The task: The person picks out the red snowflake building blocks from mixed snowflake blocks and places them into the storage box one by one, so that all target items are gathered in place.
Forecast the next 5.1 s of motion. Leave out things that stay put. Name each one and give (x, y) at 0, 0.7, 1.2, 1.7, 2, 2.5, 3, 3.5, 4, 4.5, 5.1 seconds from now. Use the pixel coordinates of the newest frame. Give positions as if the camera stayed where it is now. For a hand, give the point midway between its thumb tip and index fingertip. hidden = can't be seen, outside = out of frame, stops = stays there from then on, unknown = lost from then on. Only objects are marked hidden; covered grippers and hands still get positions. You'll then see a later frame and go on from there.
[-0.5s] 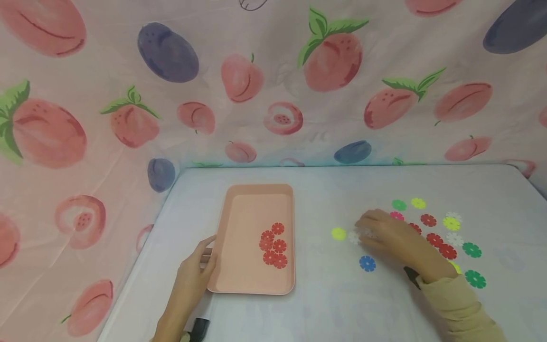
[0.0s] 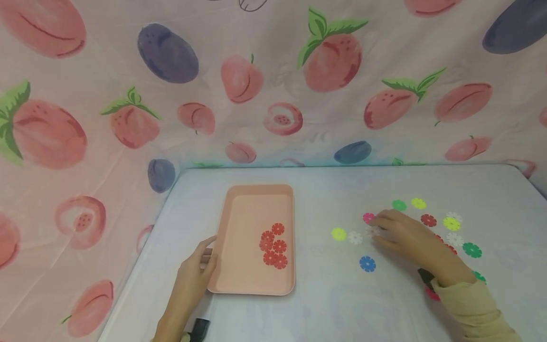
right hand: (373, 233) (387, 236) (396, 234) (401, 234) (404, 234) (407, 233) (408, 233) (408, 233) (408, 233) (406, 232) (411, 229)

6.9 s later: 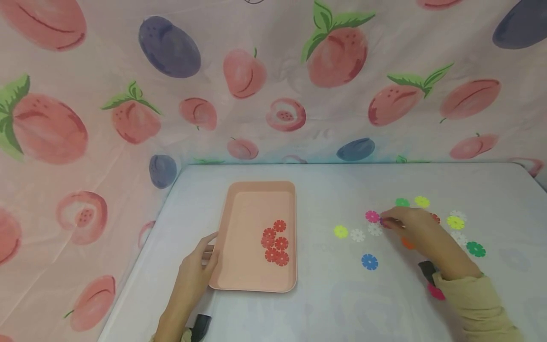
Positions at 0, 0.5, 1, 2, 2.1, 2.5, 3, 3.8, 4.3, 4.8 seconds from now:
red snowflake block: (387, 223) (368, 225) (346, 230) (308, 236) (305, 237) (296, 241) (283, 246) (272, 258) (270, 263) (269, 266)
right hand: (382, 224) (364, 226) (343, 231) (305, 240) (302, 241) (292, 244) (285, 251) (271, 263) (267, 267) (267, 269)

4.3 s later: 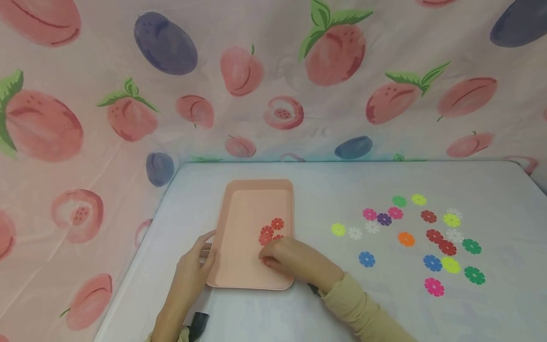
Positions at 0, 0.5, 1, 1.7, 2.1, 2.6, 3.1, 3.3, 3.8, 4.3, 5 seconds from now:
right hand: (265, 265) (265, 267) (265, 263) (273, 260) (279, 261) (290, 257) (310, 254) (316, 254) (335, 252) (350, 250) (365, 248)

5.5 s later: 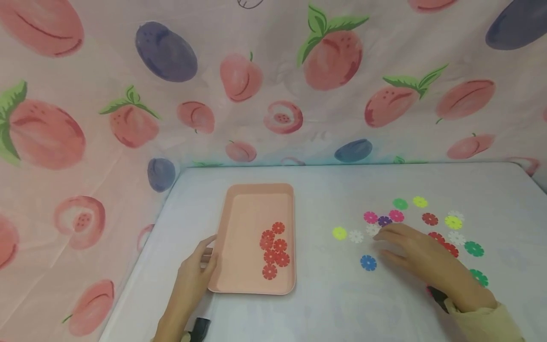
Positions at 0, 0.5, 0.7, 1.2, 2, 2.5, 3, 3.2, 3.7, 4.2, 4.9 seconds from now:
right hand: (379, 251) (392, 250) (396, 250) (408, 247) (422, 244) (426, 243) stops

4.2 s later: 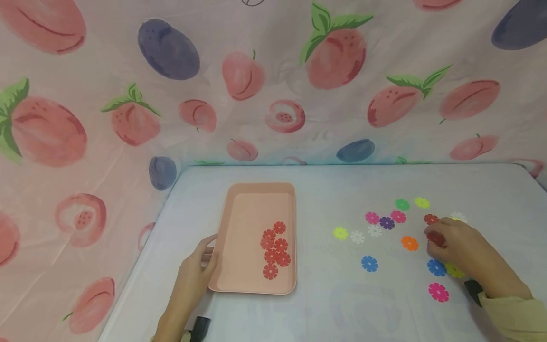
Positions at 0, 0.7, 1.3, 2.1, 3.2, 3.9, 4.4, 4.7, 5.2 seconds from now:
red snowflake block: (436, 237) (436, 237) (438, 236) (437, 231) (405, 228) (384, 230) (367, 231) (357, 233) (339, 234)
right hand: (428, 243) (429, 243) (429, 243) (432, 237) (400, 231) (379, 232) (363, 234) (354, 235) (337, 237)

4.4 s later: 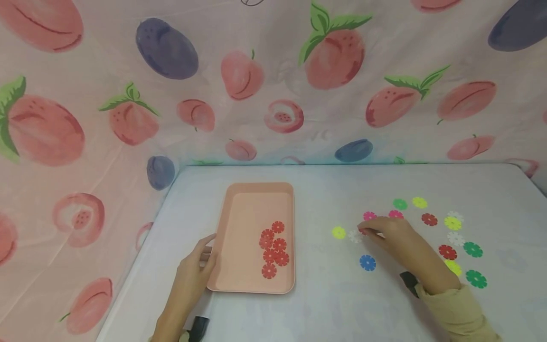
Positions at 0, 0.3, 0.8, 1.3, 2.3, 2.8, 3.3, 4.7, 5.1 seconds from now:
red snowflake block: (365, 231) (355, 232) (338, 233) (323, 237) (293, 245) (281, 247) (270, 251) (260, 263) (260, 263)
right hand: (361, 234) (352, 234) (335, 237) (321, 241) (292, 249) (281, 252) (269, 254) (260, 257) (264, 256)

